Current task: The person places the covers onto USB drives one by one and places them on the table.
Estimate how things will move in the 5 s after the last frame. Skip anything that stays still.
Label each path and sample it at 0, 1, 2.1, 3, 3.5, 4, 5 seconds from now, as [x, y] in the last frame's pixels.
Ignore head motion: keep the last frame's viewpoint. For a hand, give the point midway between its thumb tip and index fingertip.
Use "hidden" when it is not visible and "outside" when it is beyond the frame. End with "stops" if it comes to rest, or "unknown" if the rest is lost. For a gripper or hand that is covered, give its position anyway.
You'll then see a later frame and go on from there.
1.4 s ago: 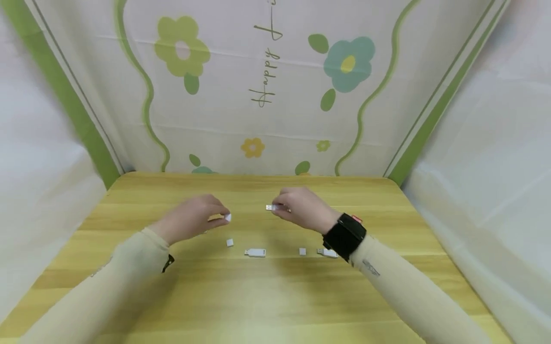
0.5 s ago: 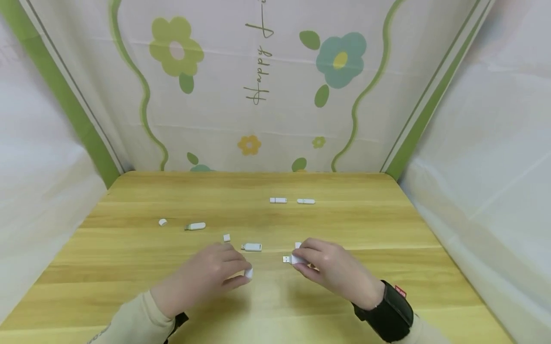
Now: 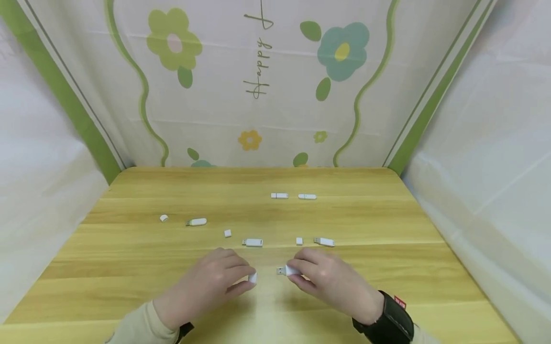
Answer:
white square USB cap: [253, 277] [255, 272] [263, 266] stops
white USB drive with dark band: [289, 270] [276, 272] [276, 265] [275, 261] stops
left hand: [255, 282] [257, 274] [265, 269] stops
right hand: [287, 276] [274, 277] [272, 270] stops

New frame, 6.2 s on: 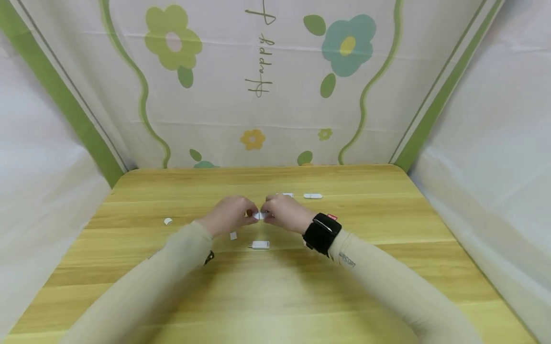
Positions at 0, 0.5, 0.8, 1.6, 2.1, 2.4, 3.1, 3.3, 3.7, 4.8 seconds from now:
white square USB cap: [257, 216] [255, 198] stops
white USB drive with dark band: [263, 216] [260, 198] stops
left hand: [256, 222] [253, 202] [252, 199] [251, 199] [252, 199] [251, 199] [250, 197] [241, 197] [212, 196] [166, 226]
right hand: [263, 221] [261, 202] [260, 198] [258, 199] [259, 197] [260, 197] [260, 198] [258, 196] [243, 199] [197, 228]

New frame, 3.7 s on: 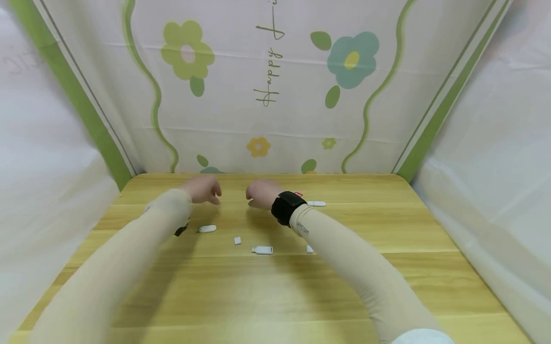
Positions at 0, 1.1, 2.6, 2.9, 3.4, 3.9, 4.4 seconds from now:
white rounded USB cap: hidden [173, 225] [227, 233] [245, 250] [262, 262] [267, 266] [271, 267]
white rounded USB drive with green band: [207, 228] [204, 231] [262, 227] [284, 238] [288, 262] [284, 267] [284, 267]
left hand: [218, 201] [173, 229] [232, 233] [249, 253] [269, 265] [275, 270] [279, 272]
right hand: [248, 204] [203, 232] [267, 233] [285, 244] [288, 267] [284, 272] [281, 272]

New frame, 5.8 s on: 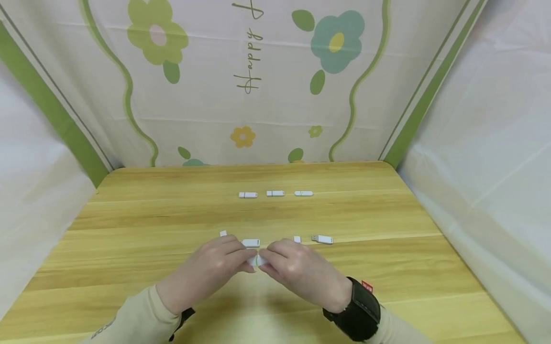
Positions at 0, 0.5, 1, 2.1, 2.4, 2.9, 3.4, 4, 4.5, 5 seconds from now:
white rounded USB cap: [253, 261] [252, 259] [251, 256] [231, 210] [224, 209] [215, 208] [213, 211] stops
white rounded USB drive with green band: [262, 260] [260, 258] [257, 256] [238, 210] [230, 209] [221, 208] [217, 211] [216, 211] [221, 211] [221, 211]
left hand: [257, 264] [256, 262] [252, 259] [231, 215] [224, 213] [214, 212] [210, 214] [209, 214] [216, 220] [224, 238]
right hand: [260, 263] [258, 260] [257, 258] [237, 214] [229, 213] [221, 214] [219, 214] [218, 211] [237, 217] [249, 242]

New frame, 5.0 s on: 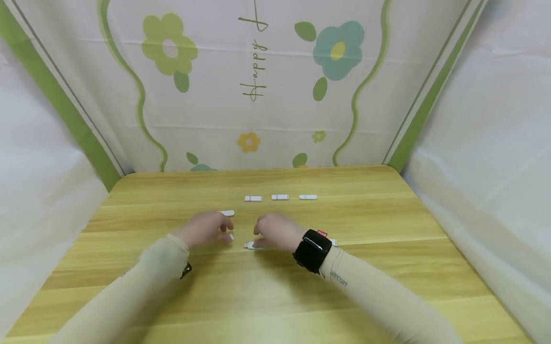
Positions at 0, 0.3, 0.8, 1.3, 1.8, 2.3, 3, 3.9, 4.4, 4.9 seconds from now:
white square USB cap: [231, 237] [232, 238] [231, 238] [231, 240] [236, 246] [249, 249] [255, 256] stops
white rectangular USB drive: [255, 246] [254, 245] [254, 245] [255, 247] [266, 245] [266, 254] [269, 258] [269, 262] [268, 261] [266, 258]
left hand: [230, 240] [231, 244] [230, 243] [226, 246] [233, 251] [248, 254] [255, 262] [260, 267] stops
right hand: [255, 244] [257, 254] [255, 252] [260, 252] [268, 254] [267, 261] [271, 266] [269, 269] [267, 268] [267, 264]

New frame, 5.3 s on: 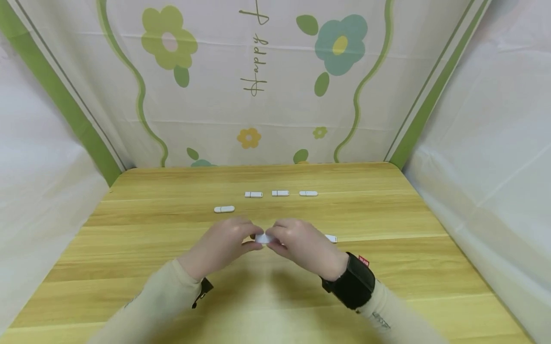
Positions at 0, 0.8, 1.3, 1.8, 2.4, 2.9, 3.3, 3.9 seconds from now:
white square USB cap: [259, 238] [259, 201] [260, 202] stops
white rectangular USB drive: [267, 238] [264, 201] stops
left hand: [261, 245] [259, 206] [260, 206] [258, 209] stops
right hand: [267, 245] [265, 207] stops

